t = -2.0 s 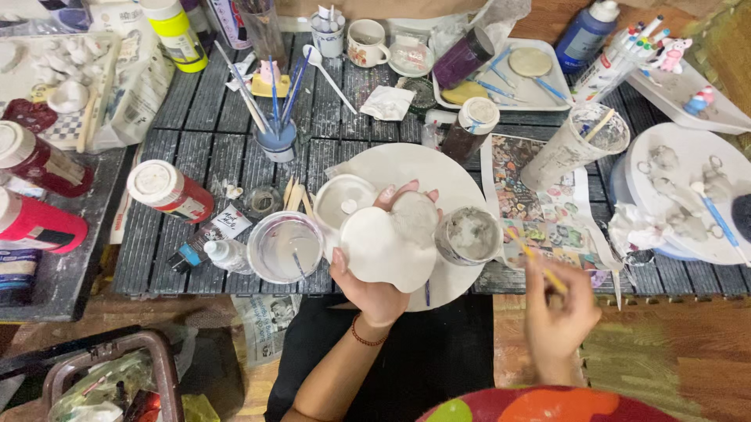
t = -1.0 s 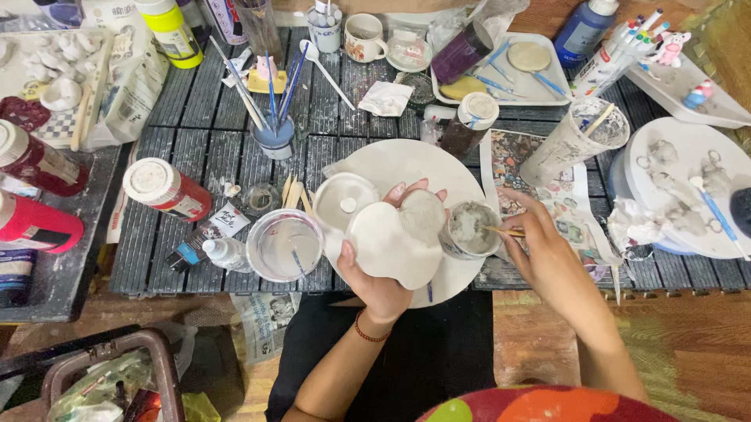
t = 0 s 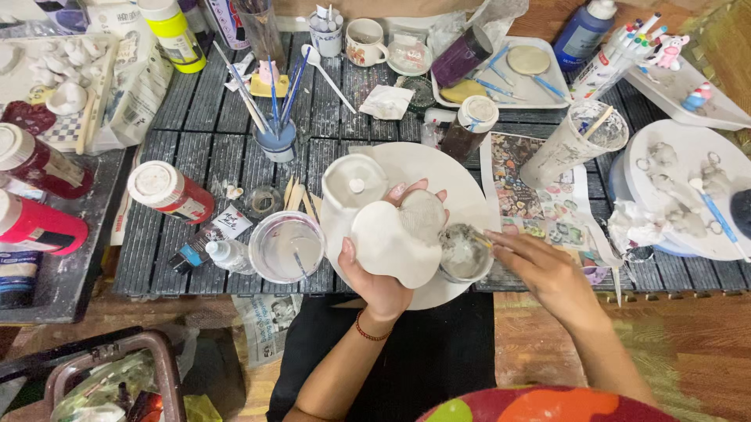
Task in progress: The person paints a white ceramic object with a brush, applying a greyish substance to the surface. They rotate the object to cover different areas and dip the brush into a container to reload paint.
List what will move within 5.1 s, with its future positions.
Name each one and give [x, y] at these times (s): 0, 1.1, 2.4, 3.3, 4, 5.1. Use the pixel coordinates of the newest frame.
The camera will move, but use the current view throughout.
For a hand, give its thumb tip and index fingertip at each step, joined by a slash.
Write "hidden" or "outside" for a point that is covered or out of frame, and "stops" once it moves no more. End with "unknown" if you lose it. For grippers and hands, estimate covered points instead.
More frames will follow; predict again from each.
white lobed ceramic piece with grey patch: [398, 240] [395, 239] [405, 252] [417, 288] [416, 286] [415, 280]
yellow brush-like tool: [488, 243] [502, 250] [539, 255] [489, 296] [490, 292] [481, 284]
small tub of grey clay slip: [465, 252] [462, 255] [454, 267] stops
large white round turntable: [422, 172] [421, 174] [398, 220] stops
left hand: [344, 235]/[404, 182] [339, 234]/[399, 183] [332, 237]/[410, 195] [340, 293]/[435, 247] [342, 292]/[435, 249] [345, 284]/[432, 233]
right hand: [505, 262]/[495, 249] [508, 258]/[509, 245] [548, 252]/[545, 254] [483, 289]/[498, 293] [482, 291]/[500, 293] [478, 287]/[493, 290]

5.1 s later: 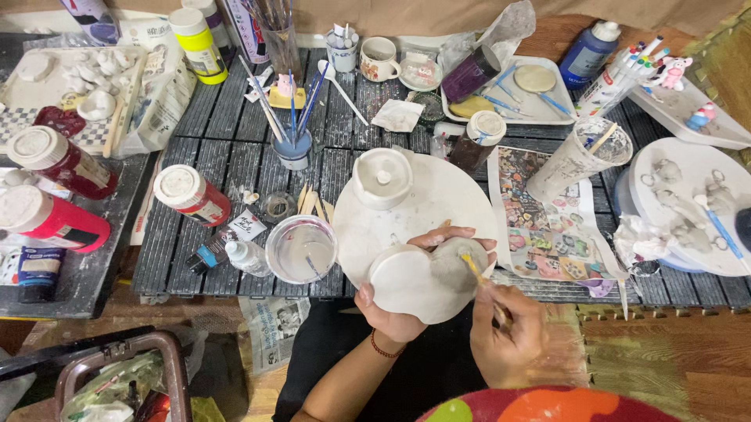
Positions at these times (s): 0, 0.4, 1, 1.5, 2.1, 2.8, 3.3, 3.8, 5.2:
white lobed ceramic piece with grey patch: [425, 280] [423, 273] [415, 271] [418, 276] [423, 275] [422, 279] [428, 280] [438, 302] [437, 300]
yellow brush-like tool: [487, 290] [499, 302] [492, 302] [493, 289] [502, 282] [501, 289] [537, 284] [534, 276] [531, 277]
left hand: [358, 282]/[441, 236] [355, 272]/[434, 222] [343, 269]/[417, 219] [344, 264]/[420, 223] [352, 257]/[433, 223] [348, 259]/[431, 232] [357, 254]/[453, 234] [371, 248]/[468, 265] [372, 253]/[464, 273]
right hand: [483, 293]/[498, 296] [497, 301]/[514, 306] [491, 309]/[512, 303] [484, 286]/[500, 289] [506, 292]/[514, 292] [512, 292]/[521, 293] [556, 293]/[548, 290] [547, 287]/[548, 287] [536, 281]/[546, 287]

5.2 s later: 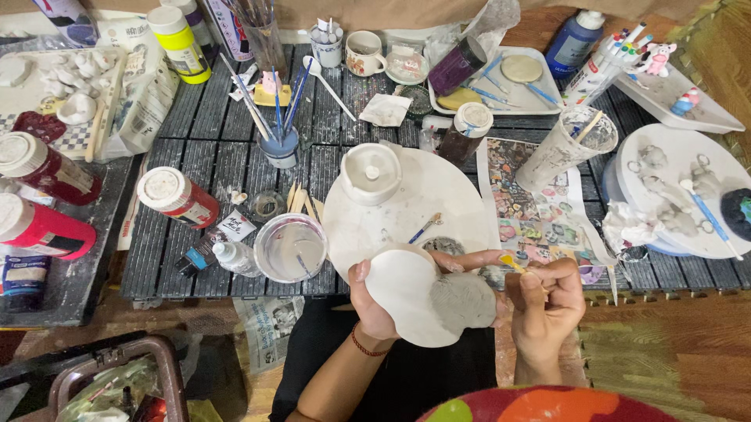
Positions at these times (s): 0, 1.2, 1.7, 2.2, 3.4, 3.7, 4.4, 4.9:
yellow brush-like tool: [522, 270] [516, 266] [516, 264] [517, 259] [512, 255] [512, 256] [524, 271] [513, 253]
left hand: [360, 253]/[453, 269] [359, 246]/[452, 262] [357, 239]/[452, 246] [346, 239]/[436, 252] [353, 255]/[421, 255] [354, 255]/[426, 265] [351, 249]/[432, 252] [359, 256]/[437, 260]
right hand: [528, 273]/[538, 279] [527, 273]/[533, 281] [526, 274]/[532, 281] [531, 273]/[533, 276] [510, 270]/[525, 267] [511, 271]/[524, 269] [529, 283]/[533, 275] [515, 263]/[523, 259]

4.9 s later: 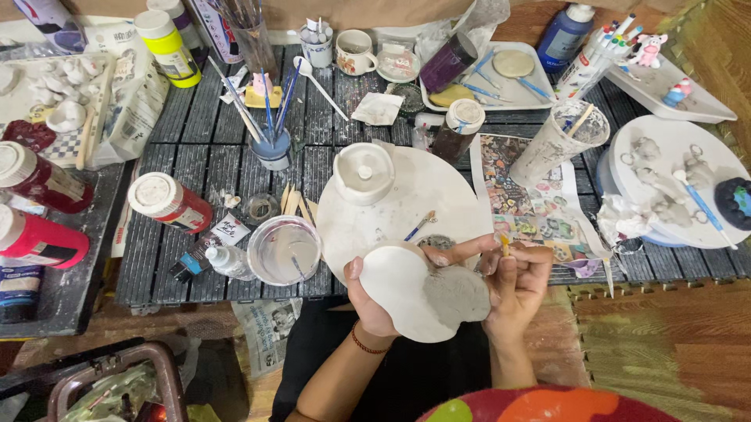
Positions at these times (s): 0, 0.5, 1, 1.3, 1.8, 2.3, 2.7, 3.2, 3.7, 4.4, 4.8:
white lobed ceramic piece with grey patch: [421, 292] [415, 292] [387, 270] [399, 284] [406, 293] [410, 295] [414, 297] [418, 298] [423, 301] [428, 302] [434, 302]
yellow brush-like tool: [506, 250] [498, 251] [517, 283] [546, 296] [552, 288] [559, 291] [566, 296] [574, 296] [586, 297] [592, 297] [573, 288]
left hand: [351, 257]/[430, 259] [343, 246]/[431, 264] [312, 244]/[400, 237] [326, 251]/[421, 263] [338, 264]/[415, 271] [342, 267]/[402, 259] [346, 268]/[417, 270] [352, 266]/[417, 266] [360, 264]/[418, 260] [369, 265]/[444, 276] [374, 261]/[462, 284]
right hand: [508, 260]/[516, 255] [502, 264]/[509, 261] [521, 287]/[527, 284] [554, 303]/[571, 304] [567, 295]/[579, 296] [572, 294]/[583, 302] [573, 297]/[587, 303] [576, 296]/[598, 303] [587, 299]/[607, 296] [592, 300]/[611, 296] [583, 280]/[590, 279]

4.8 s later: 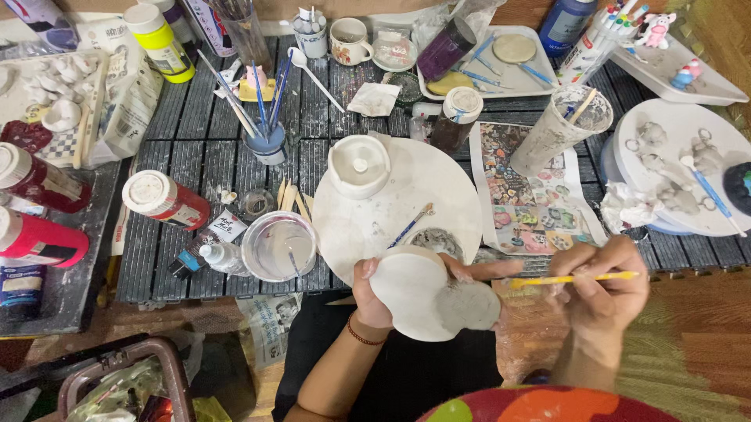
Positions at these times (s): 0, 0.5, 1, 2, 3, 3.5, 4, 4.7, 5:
white lobed ceramic piece with grey patch: [431, 295] [412, 264] [407, 265] [403, 264] [380, 236] [386, 238] [392, 249] [406, 276] [409, 284]
yellow brush-like tool: [574, 279] [521, 283] [509, 276] [509, 275] [467, 275] [463, 280] [514, 280] [499, 295] [484, 298]
left hand: [369, 255]/[460, 276] [337, 248]/[421, 218] [331, 253]/[409, 214] [330, 248]/[413, 214] [315, 225]/[384, 180] [324, 227]/[388, 182] [321, 241]/[394, 195] [331, 280]/[419, 232] [336, 282]/[420, 239]
right hand: [583, 270]/[591, 269] [541, 282]/[545, 286] [522, 278]/[535, 281] [525, 269]/[532, 273] [465, 279]/[477, 274] [451, 276]/[459, 271] [529, 277]/[532, 285] [498, 295]/[522, 298] [487, 300]/[507, 304]

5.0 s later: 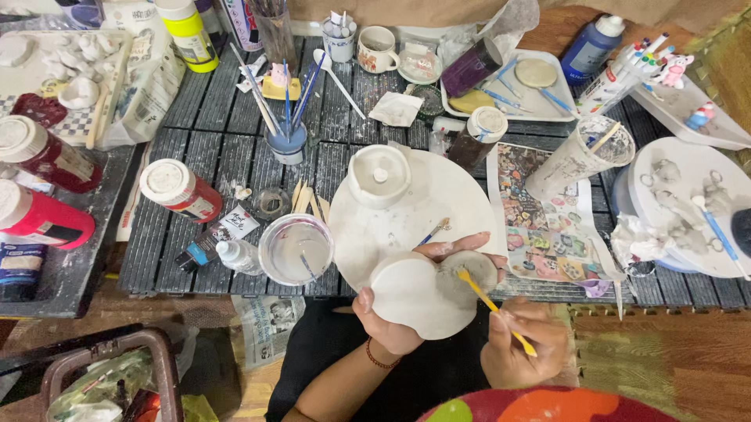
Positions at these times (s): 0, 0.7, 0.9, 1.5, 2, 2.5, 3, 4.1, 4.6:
white lobed ceramic piece with grey patch: [431, 293] [421, 278] [424, 281] [422, 278] [423, 270] [420, 281] stops
yellow brush-like tool: [496, 312] [504, 310] [497, 295] [495, 287] [497, 288] [476, 289] [473, 289] [484, 279] [486, 276]
left hand: [356, 285]/[446, 248] [354, 278]/[442, 227] [356, 275]/[444, 232] [354, 274]/[440, 228] [355, 267]/[441, 217] [355, 292]/[433, 247] [356, 285]/[435, 242] [352, 287]/[431, 246] [348, 278]/[430, 238]
right hand: [499, 315]/[519, 320] [504, 312]/[524, 314] [502, 302]/[520, 302] [500, 296]/[515, 298] [504, 304]/[523, 305] [473, 288]/[480, 289] [470, 288]/[478, 290] [482, 284]/[491, 282] [480, 280]/[489, 275]

